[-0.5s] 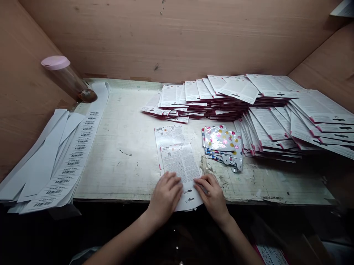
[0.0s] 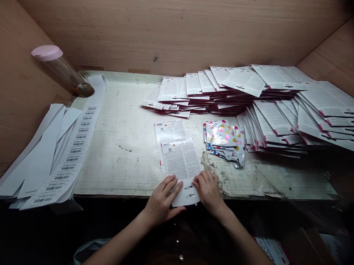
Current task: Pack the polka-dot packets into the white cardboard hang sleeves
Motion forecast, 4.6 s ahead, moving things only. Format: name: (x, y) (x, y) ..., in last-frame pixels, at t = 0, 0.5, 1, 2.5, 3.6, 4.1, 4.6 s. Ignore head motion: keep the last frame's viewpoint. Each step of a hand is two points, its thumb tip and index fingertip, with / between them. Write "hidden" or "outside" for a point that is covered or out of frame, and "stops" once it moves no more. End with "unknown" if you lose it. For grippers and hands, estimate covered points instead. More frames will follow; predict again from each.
white cardboard hang sleeve: (181, 169) (181, 170) (180, 170) (207, 141) (256, 76) stops
white cardboard hang sleeve: (170, 132) (170, 132) (170, 132) (170, 132) (161, 141) (159, 172) (147, 169)
left hand: (184, 209)/(185, 183) (184, 210)/(185, 183) (184, 208)/(183, 181) (170, 157)/(163, 154) (170, 165)/(160, 156) (144, 214)/(174, 157) (122, 182)/(157, 148)
right hand: (195, 180)/(195, 184) (195, 180)/(195, 183) (196, 181)/(195, 184) (226, 141)/(219, 128) (187, 168)/(183, 164) (193, 177)/(177, 173) (200, 145)/(217, 129)

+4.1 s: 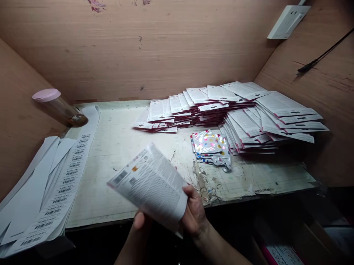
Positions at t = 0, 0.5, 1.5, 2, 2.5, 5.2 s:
white cardboard hang sleeve: (152, 188) (141, 186) (153, 180) (183, 202) (175, 186) hidden
polka-dot foil packet: (210, 143) (209, 146) (176, 201) hidden hidden hidden
left hand: (139, 229)/(164, 170) (117, 200)/(149, 165) (130, 176)/(159, 160) (159, 168)/(155, 160) (191, 230)/(182, 187) outside
right hand: (183, 186)/(168, 185) (190, 156)/(202, 139) (187, 208)/(174, 201) (190, 246)/(180, 236) (191, 192)/(189, 192) unknown

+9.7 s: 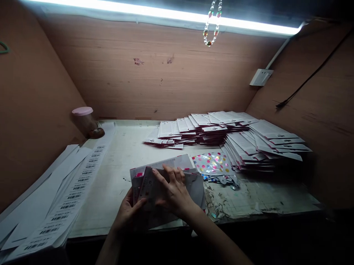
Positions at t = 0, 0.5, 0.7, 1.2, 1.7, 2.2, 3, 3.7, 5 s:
stack of white hang sleeves: (168, 193) (166, 201) (168, 198) (167, 197) (170, 195) (169, 204) (181, 233) (160, 234) (157, 237)
left hand: (143, 199)/(143, 182) (146, 200)/(130, 183) (146, 199)/(129, 185) (147, 204)/(128, 191) (150, 200)/(128, 188) (150, 202)/(148, 197) (160, 235)/(153, 219) (154, 253)/(136, 234) (139, 251)/(127, 231)
right hand: (157, 204)/(156, 172) (196, 195)/(204, 176) (196, 196)/(203, 183) (192, 193)/(202, 186) (193, 190)/(204, 185) (194, 196)/(194, 196) (214, 234)/(203, 223) (197, 218)/(204, 229) (211, 219)/(208, 212)

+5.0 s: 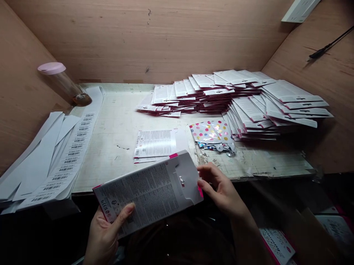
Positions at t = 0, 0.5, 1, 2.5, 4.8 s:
stack of white hang sleeves: (149, 193) (153, 197) (161, 198) (147, 195) (47, 165)
left hand: (131, 204)/(121, 189) (135, 204)/(127, 191) (139, 201)/(132, 188) (128, 205)/(120, 191) (30, 152)/(52, 140)
right hand: (201, 181)/(198, 175) (196, 181)/(191, 180) (200, 186)/(194, 192) (200, 188)/(197, 175) unknown

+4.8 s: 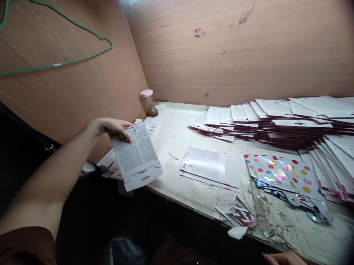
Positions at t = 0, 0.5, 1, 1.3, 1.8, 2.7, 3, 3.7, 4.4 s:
stack of white hang sleeves: (136, 155) (154, 149) (164, 141) stops
stack of white hang sleeves: (209, 166) (209, 166) (209, 164) (215, 175) (220, 191) (212, 212) (213, 214) (209, 200) (226, 215)
left hand: (131, 144)/(139, 138) (162, 133)/(160, 132) (193, 159)/(195, 143) (194, 173)/(195, 157) (194, 189)/(188, 175) (186, 207)/(179, 185) (189, 209)/(180, 188) (186, 201)/(176, 180) (191, 206)/(181, 182)

